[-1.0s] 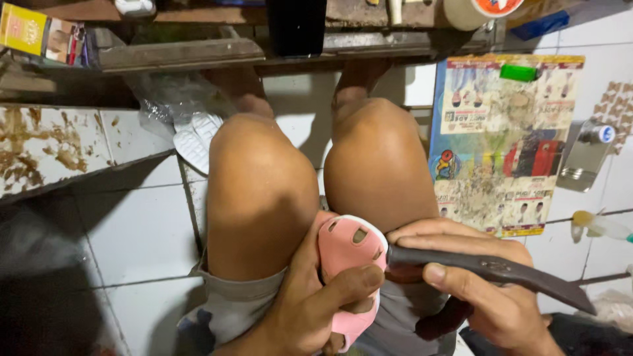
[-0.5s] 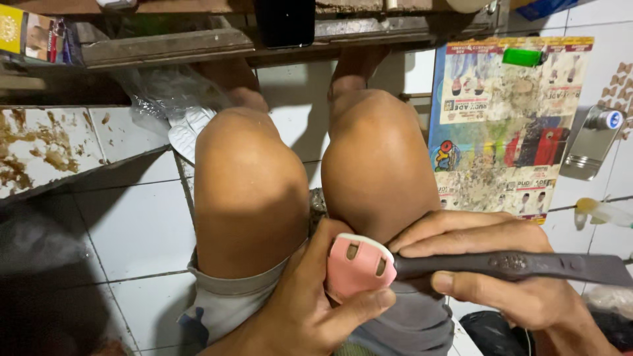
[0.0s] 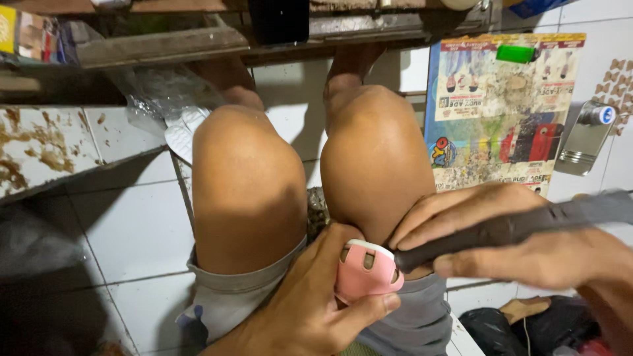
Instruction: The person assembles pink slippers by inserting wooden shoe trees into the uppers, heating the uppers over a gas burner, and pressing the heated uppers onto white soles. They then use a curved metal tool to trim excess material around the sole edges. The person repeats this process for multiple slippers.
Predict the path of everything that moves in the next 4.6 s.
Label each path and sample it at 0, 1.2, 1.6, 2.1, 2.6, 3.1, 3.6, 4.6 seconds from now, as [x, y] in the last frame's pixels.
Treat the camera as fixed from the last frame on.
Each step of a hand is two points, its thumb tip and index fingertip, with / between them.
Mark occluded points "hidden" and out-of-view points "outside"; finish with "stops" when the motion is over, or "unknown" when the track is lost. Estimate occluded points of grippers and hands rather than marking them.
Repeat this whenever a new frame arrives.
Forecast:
pink slipper with white sole on a wooden last: [367, 274] [261, 227] [293, 165] [317, 184] [315, 198] [307, 224] [322, 235] [327, 246]
dark metal cobbler's hammer: [509, 232] [450, 216] [406, 214] [441, 271] [451, 286] [470, 294] [474, 288] [470, 296]
left hand: [391, 301]/[368, 258] [258, 293]/[199, 110] [283, 146]/[257, 117] [309, 161]/[280, 136] [316, 177]/[289, 148] [333, 225]/[259, 166] [358, 252]/[289, 196] [313, 237]/[313, 178]
right hand: [451, 273]/[412, 255] [421, 197]/[378, 179] [394, 188]/[362, 163] [424, 233]/[392, 194] [416, 250]/[388, 213] [413, 278]/[385, 250] [413, 274]/[395, 246] [415, 272]/[398, 242]

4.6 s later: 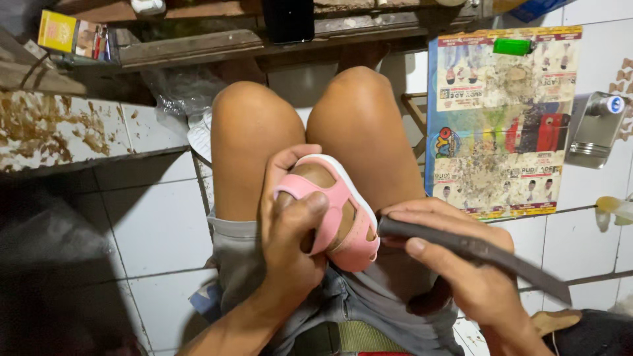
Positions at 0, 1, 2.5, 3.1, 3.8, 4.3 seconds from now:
pink slipper with white sole on a wooden last: [328, 213] [336, 218] [390, 229] [399, 225] [397, 271] [412, 162]
dark metal cobbler's hammer: [467, 255] [466, 224] [459, 162] [499, 190] stops
left hand: [314, 198]/[317, 154] [348, 222]/[351, 171] [427, 287]/[399, 180] [443, 279]/[410, 150] [429, 337]/[430, 231] [420, 177]/[432, 129]
right hand: [416, 245]/[400, 218] [402, 233]/[382, 204] [450, 158]/[458, 140] [393, 254]/[431, 206] [382, 311]/[403, 207] [412, 217]/[446, 196]

